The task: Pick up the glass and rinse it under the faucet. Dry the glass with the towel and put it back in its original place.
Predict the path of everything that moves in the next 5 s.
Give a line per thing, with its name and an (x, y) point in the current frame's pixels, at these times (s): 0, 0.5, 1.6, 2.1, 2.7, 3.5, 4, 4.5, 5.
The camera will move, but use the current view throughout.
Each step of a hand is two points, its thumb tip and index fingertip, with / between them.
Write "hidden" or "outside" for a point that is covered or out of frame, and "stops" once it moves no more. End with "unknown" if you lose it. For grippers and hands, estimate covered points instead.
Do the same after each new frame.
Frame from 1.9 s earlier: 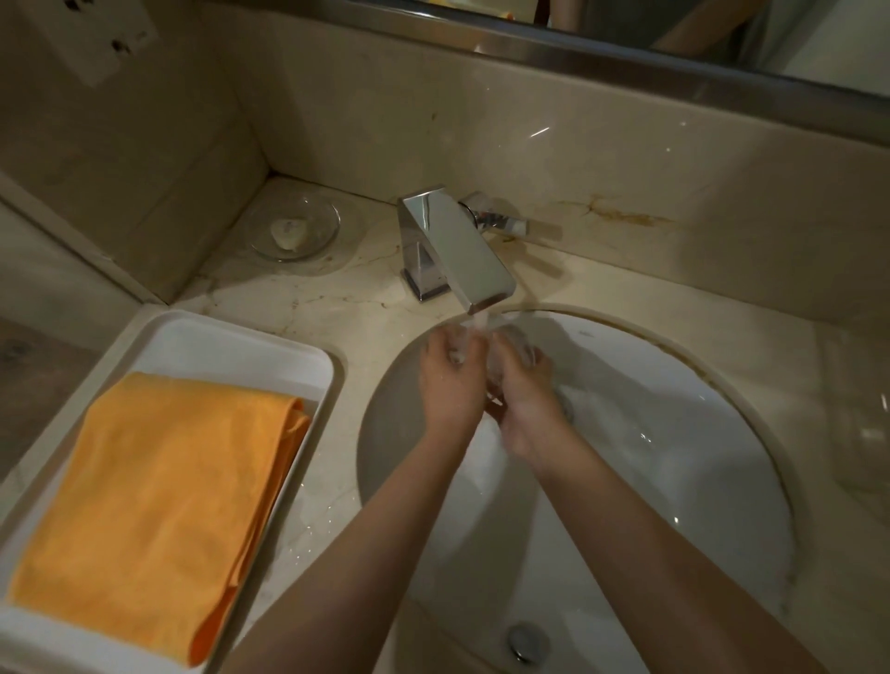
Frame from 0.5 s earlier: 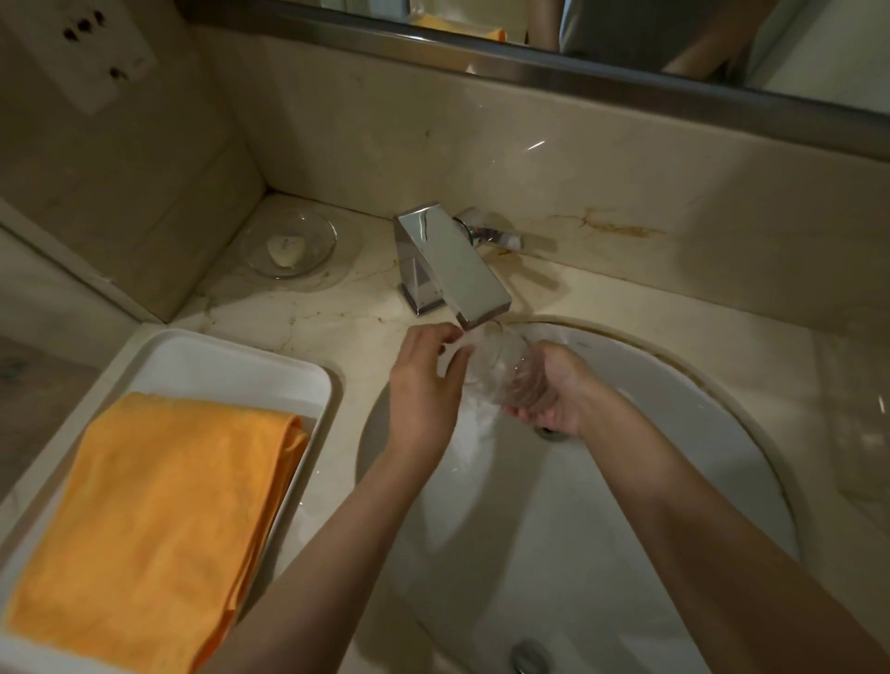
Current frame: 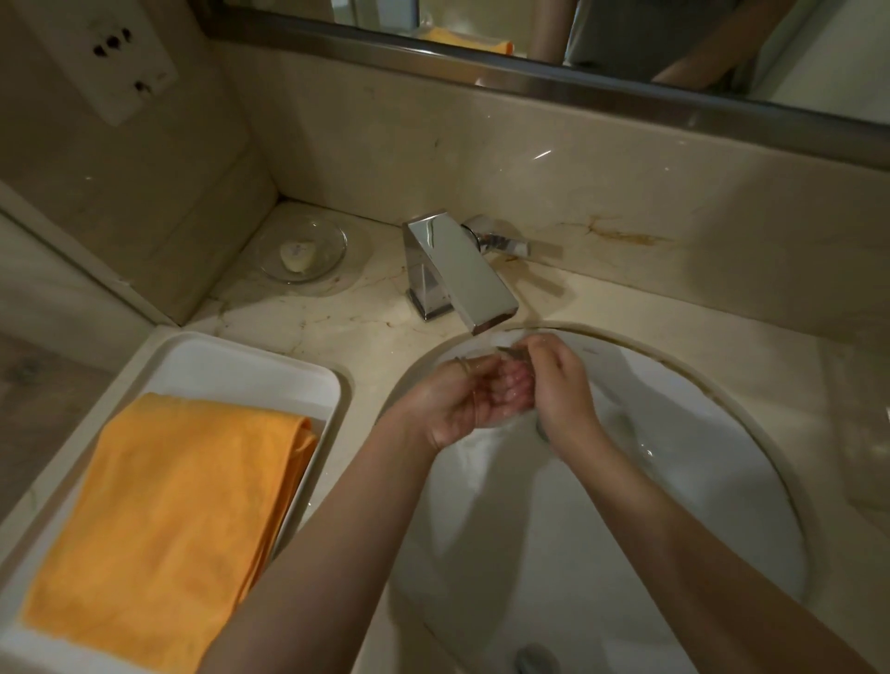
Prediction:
clear drinking glass: (495, 386) (511, 376) (521, 402) (534, 454) (487, 521) (400, 511) (340, 484) (290, 531) (280, 544)
orange towel: (170, 523) (170, 523) (170, 523) (170, 523) (170, 523) (202, 528) (210, 518) (191, 523) (145, 566)
left hand: (504, 358)/(529, 369) (535, 370)/(503, 338) (487, 365)/(508, 383) (495, 490)/(440, 451) (165, 667)/(177, 584) (267, 457)/(278, 400) (155, 456)/(92, 429) (118, 637)/(63, 533) (108, 545)/(105, 479)
right hand: (528, 342)/(512, 352) (526, 384)/(502, 380) (507, 343)/(500, 350) (574, 475)/(528, 414) (478, 581)/(485, 489) (370, 575)/(409, 476) (309, 548)/(347, 439) (264, 601)/(294, 488) (242, 619)/(284, 497)

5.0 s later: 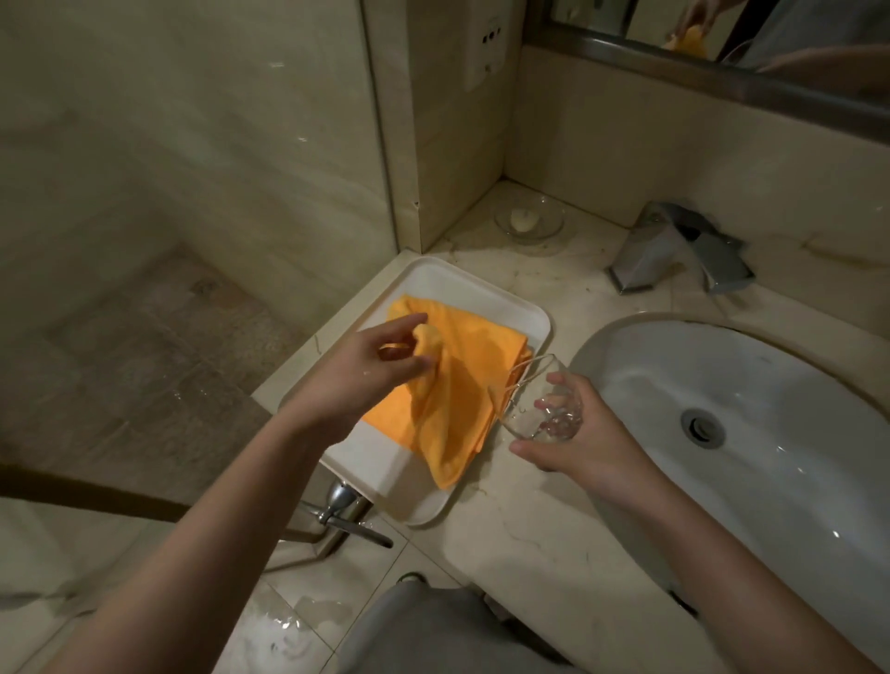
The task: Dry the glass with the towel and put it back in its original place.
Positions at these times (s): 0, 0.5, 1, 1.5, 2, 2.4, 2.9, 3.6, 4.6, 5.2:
clear drinking glass: (538, 402) (523, 387) (511, 368) (501, 371) (490, 372) (492, 357) (489, 351) (493, 317) (490, 319) (484, 322)
orange towel: (448, 385) (443, 380) (447, 381) (445, 370) (435, 381) (433, 376) (439, 380) (448, 367) stops
left hand: (434, 360)/(437, 318) (402, 370)/(427, 327) (452, 344)/(471, 315) (448, 371)/(452, 290) (467, 359)/(480, 346) (460, 348)/(455, 324) (474, 331)/(468, 336) (458, 310)/(471, 312) stops
right hand: (507, 443)/(539, 373) (496, 428)/(527, 354) (489, 403)/(507, 310) (487, 409)/(497, 328) (491, 398)/(485, 312) (489, 392)/(494, 312) (500, 396)/(490, 310) (477, 343)/(494, 284) (482, 312)/(490, 308) (470, 352)/(482, 299)

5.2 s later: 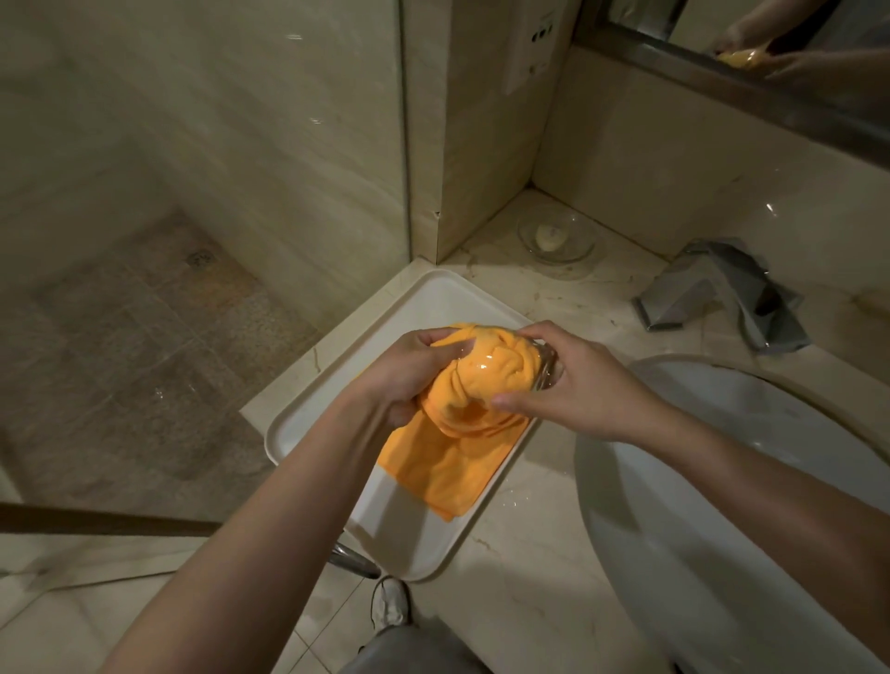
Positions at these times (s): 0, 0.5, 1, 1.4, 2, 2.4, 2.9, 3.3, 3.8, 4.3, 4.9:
clear drinking glass: (506, 367) (508, 378) (509, 388) (516, 421) (564, 459) (570, 458) (568, 474) (536, 460) (546, 448) (563, 464) (540, 421)
orange towel: (459, 413) (451, 412) (450, 414) (444, 398) (448, 426) (438, 416) (422, 433) (448, 443) (469, 444) (471, 459) (473, 454)
left hand: (478, 343)/(491, 345) (474, 354)/(488, 350) (476, 350)/(488, 343) (433, 331)/(454, 332) (439, 442)/(420, 374) (370, 346)/(371, 338) (361, 440)/(375, 450) (431, 424)/(440, 426) (482, 482)/(459, 474) (501, 472)/(497, 466) (486, 425)/(496, 430)
right hand: (489, 403)/(504, 337) (486, 371)/(496, 355) (498, 360)/(484, 396) (555, 389)/(460, 427) (546, 498)/(545, 439) (539, 483)/(558, 443) (550, 514)/(552, 447) (491, 514)/(518, 416) (497, 498)/(526, 414) (542, 454)/(523, 472) (491, 482)/(523, 373)

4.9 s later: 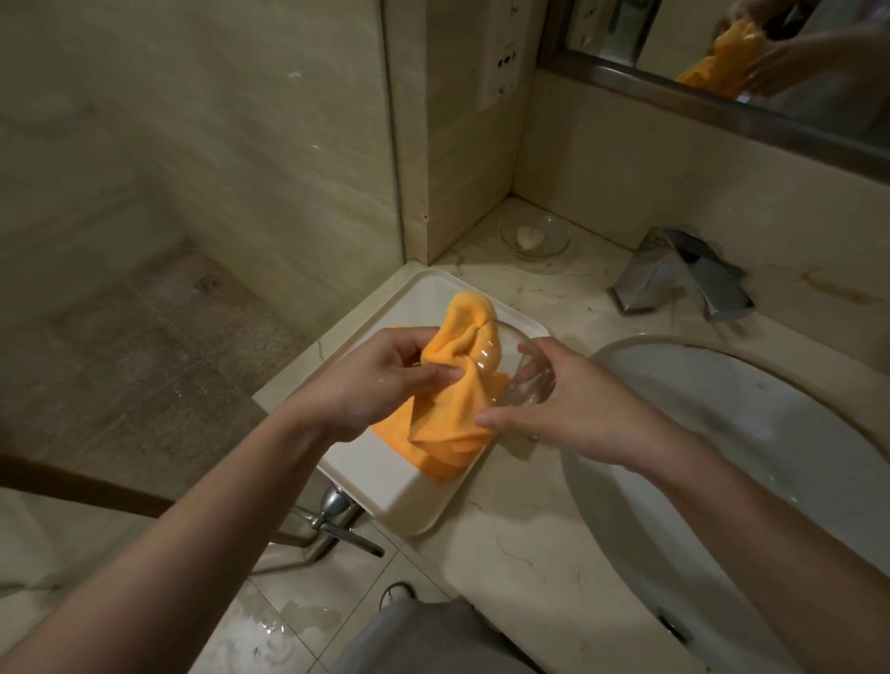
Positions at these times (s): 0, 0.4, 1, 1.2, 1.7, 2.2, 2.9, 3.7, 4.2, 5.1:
clear drinking glass: (512, 372) (528, 383) (499, 359) (521, 370) (489, 351) (505, 365) (521, 348) (524, 337) (506, 298) (475, 290)
orange towel: (452, 392) (447, 389) (440, 378) (436, 381) (435, 375) (434, 376) (443, 363) (440, 349) (409, 356) (432, 368)
left hand: (463, 371)/(472, 374) (467, 364)/(475, 373) (449, 344)/(470, 346) (454, 351)/(476, 353) (438, 343)/(458, 344) (440, 356)/(460, 351) (447, 342)/(467, 335) (452, 329)/(469, 327) (382, 286)/(402, 272) (425, 262)/(426, 258)
right hand: (469, 418)/(499, 339) (520, 347)/(487, 397) (459, 397)/(478, 335) (505, 344)/(469, 374) (452, 385)/(474, 320) (515, 309)/(458, 365) (522, 310)/(445, 377) (516, 312)/(430, 357) (465, 333)/(492, 287) (448, 303)/(458, 298)

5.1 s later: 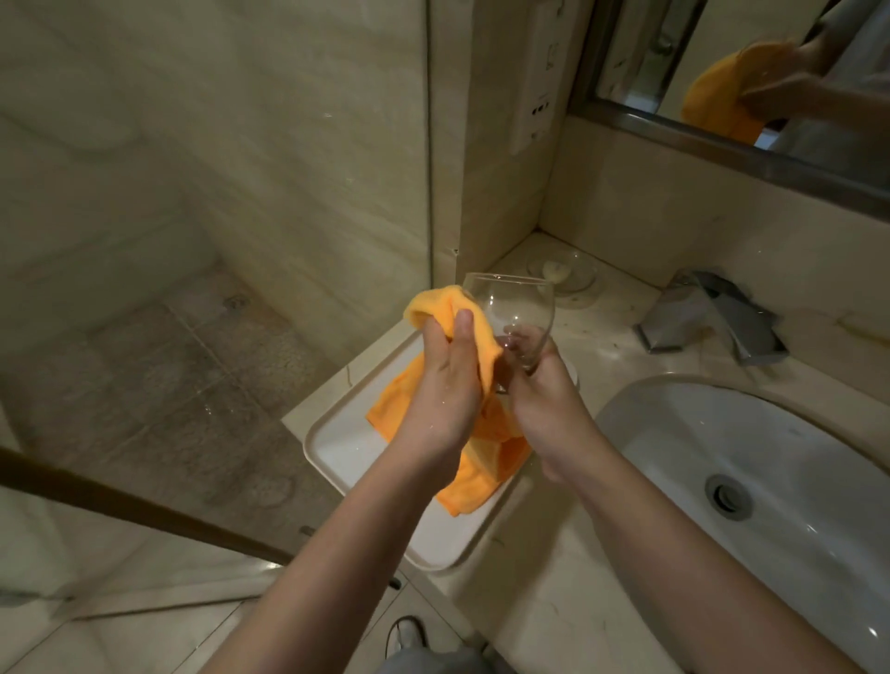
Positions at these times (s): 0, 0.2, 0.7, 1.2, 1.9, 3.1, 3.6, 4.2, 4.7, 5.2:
clear drinking glass: (510, 328) (513, 332) (508, 354) (484, 364) (484, 350) (503, 340) (495, 354) (484, 364) (506, 304) (492, 297)
left hand: (464, 301)/(462, 295) (472, 280)/(460, 282) (456, 291)/(479, 303) (442, 291)/(485, 320) (446, 306)/(491, 323) (438, 292)/(455, 297) (454, 291)/(502, 317) (478, 305)/(514, 327) (483, 311)/(530, 314) (485, 332)/(526, 332)
right hand: (484, 340)/(492, 335) (486, 359)/(487, 351) (469, 373)/(498, 337) (452, 378)/(471, 337) (475, 349)/(496, 296) (498, 347)/(510, 294) (518, 308)/(504, 319) (469, 388)/(472, 314) (489, 288)/(515, 259) (453, 323)/(513, 260)

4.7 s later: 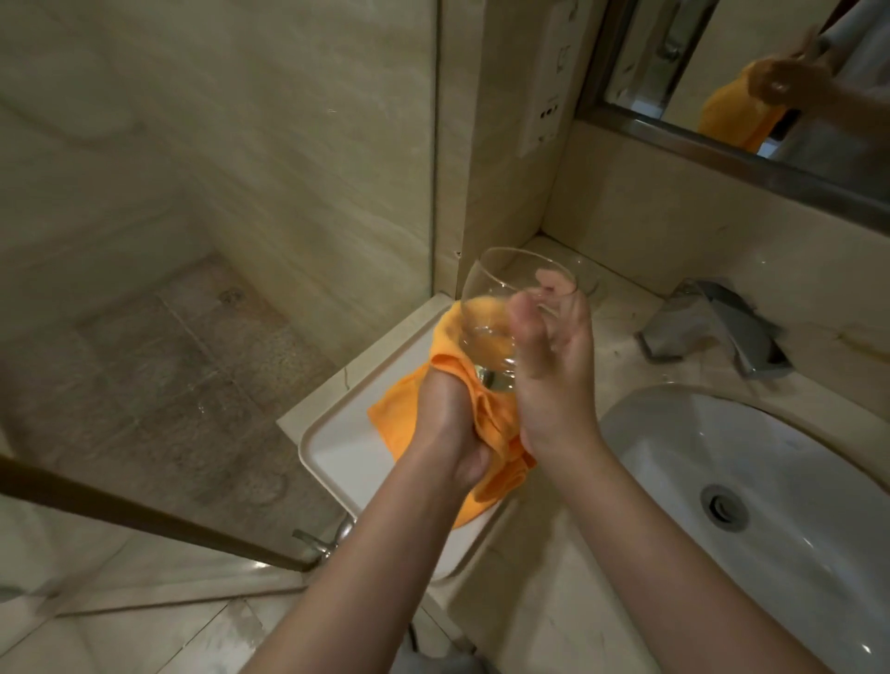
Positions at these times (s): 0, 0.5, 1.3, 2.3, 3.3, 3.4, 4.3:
clear drinking glass: (515, 314) (500, 306) (510, 314) outside hidden hidden hidden
orange towel: (473, 410) (477, 429) (476, 434) (523, 478) hidden hidden hidden
left hand: (489, 319)/(536, 323) (490, 341)/(532, 342) (503, 365)/(531, 365) outside unknown
right hand: (499, 300)/(523, 268) (459, 332)/(521, 269) (462, 334)/(537, 283) outside unknown

